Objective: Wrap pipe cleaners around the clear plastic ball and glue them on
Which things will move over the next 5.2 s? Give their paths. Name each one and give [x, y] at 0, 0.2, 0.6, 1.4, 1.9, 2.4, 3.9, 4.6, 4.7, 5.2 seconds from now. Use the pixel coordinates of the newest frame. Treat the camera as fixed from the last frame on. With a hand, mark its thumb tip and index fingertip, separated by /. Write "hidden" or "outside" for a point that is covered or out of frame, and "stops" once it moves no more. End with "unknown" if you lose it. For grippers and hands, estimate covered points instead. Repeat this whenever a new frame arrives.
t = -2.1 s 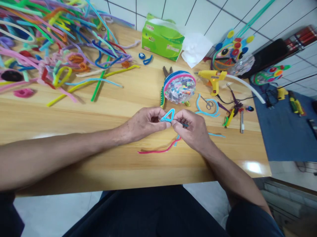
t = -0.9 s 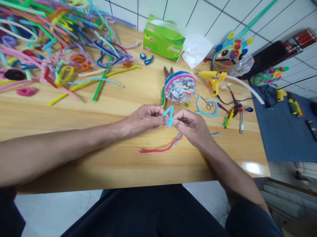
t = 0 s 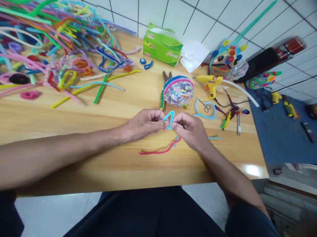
light blue pipe cleaner with triangular end: [170, 122] [170, 121] [171, 122] [173, 121] [175, 110] [182, 73] [190, 84] [192, 90] [191, 90] [188, 86]
left hand: [173, 127]/[163, 127] [173, 129]/[165, 127] [171, 124]/[166, 129] [169, 127]/[167, 126] [165, 112]/[162, 116] [189, 82]/[167, 93] [197, 88]/[183, 96] [189, 102]/[178, 105] [190, 101]/[178, 104] [188, 85]/[176, 93]
right hand: [172, 125]/[174, 128] [173, 124]/[175, 127] [173, 123]/[176, 127] [173, 122]/[177, 127] [194, 119]/[197, 112] [191, 88]/[192, 76] [180, 90]/[187, 85] [192, 79]/[197, 89] [191, 79]/[199, 91] [188, 86]/[189, 89]

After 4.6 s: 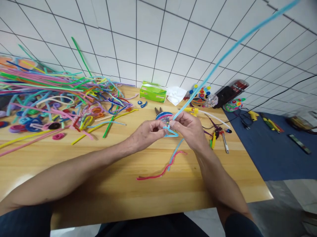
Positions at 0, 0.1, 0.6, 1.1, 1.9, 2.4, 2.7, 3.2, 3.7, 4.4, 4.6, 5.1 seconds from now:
light blue pipe cleaner with triangular end: [169, 126] [169, 126] [166, 124] [164, 123] [165, 123] stops
left hand: [169, 133]/[164, 135] [169, 132]/[163, 134] [165, 124]/[160, 128] [168, 119]/[160, 123] [168, 122]/[162, 123] [167, 117]/[158, 126] [166, 115]/[158, 125] [167, 116]/[158, 124] [167, 118]/[159, 125] [170, 124]/[160, 126] [169, 122]/[160, 125] [165, 122]/[160, 126]
right hand: [166, 121]/[173, 124] [166, 121]/[174, 125] [166, 124]/[167, 125] [166, 126]/[162, 124] [168, 125]/[161, 121] [167, 125]/[161, 121] [174, 119]/[173, 117] [162, 125]/[168, 129] stops

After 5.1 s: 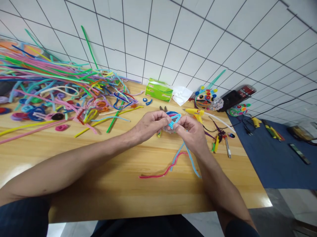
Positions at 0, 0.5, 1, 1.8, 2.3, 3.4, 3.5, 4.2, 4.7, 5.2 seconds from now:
left hand: [174, 121]/[167, 125] [175, 121]/[168, 126] [177, 122]/[170, 127] [176, 129]/[168, 132] [172, 129]/[168, 133] [173, 117]/[169, 122] [173, 117]/[169, 122] [177, 118]/[168, 125] [174, 115]/[168, 122] [179, 123]/[174, 125]
right hand: [172, 125]/[176, 129] [180, 122]/[179, 117] [175, 125]/[177, 124] [173, 126]/[173, 124] [173, 123]/[177, 126] [171, 125]/[169, 121] [172, 125]/[169, 121] [176, 124]/[170, 121] [182, 121]/[180, 116] [169, 124]/[172, 127]

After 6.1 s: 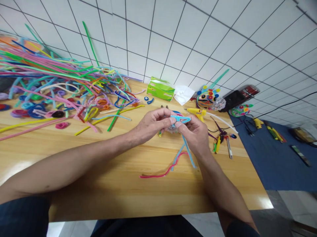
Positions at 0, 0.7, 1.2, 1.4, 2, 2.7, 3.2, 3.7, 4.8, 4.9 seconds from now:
left hand: [181, 122]/[174, 120] [183, 125]/[177, 126] [180, 116]/[170, 122] [178, 114]/[170, 119] [178, 115]/[171, 119] [180, 117]/[170, 122] [180, 118]/[171, 122] [180, 118]/[171, 123] [176, 122]/[171, 123] [175, 120]/[172, 122]
right hand: [173, 123]/[177, 125] [175, 123]/[179, 126] [174, 123]/[178, 126] [173, 125]/[176, 128] [172, 125]/[175, 128] [172, 125]/[176, 129] [174, 125]/[178, 129] stops

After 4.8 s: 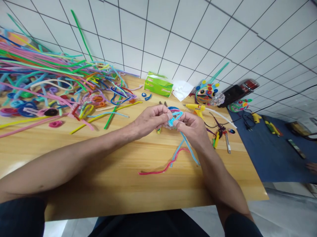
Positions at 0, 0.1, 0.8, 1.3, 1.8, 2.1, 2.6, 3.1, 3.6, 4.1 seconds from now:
left hand: [174, 118]/[169, 120] [173, 116]/[170, 118] [172, 117]/[169, 121] [177, 124]/[170, 125] [174, 124]/[169, 124] [174, 121]/[167, 123] [178, 114]/[169, 116] [176, 111]/[168, 114] [179, 113]/[169, 115] [177, 108]/[167, 118]
right hand: [170, 122]/[178, 126] [171, 122]/[178, 126] [179, 112]/[179, 120] [174, 119]/[176, 116] [172, 120]/[174, 116] [173, 118]/[175, 118] [173, 122]/[172, 119] [176, 122]/[171, 119] [170, 117]/[174, 119] [170, 119]/[176, 122]

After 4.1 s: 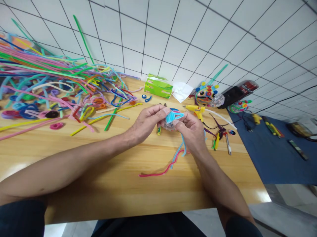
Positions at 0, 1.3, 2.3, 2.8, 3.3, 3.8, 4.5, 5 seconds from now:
left hand: [177, 109]/[167, 119] [177, 117]/[168, 120] [176, 120]/[172, 122] [178, 124]/[168, 127] [174, 123]/[168, 126] [174, 116]/[168, 120] [174, 113]/[170, 117] [174, 111]/[170, 117]
right hand: [170, 121]/[176, 124] [172, 122]/[177, 128] [176, 120]/[175, 119] [173, 120]/[176, 122] [177, 118]/[174, 120] [171, 122]/[166, 117] [173, 122]/[168, 116] [174, 122]/[168, 116]

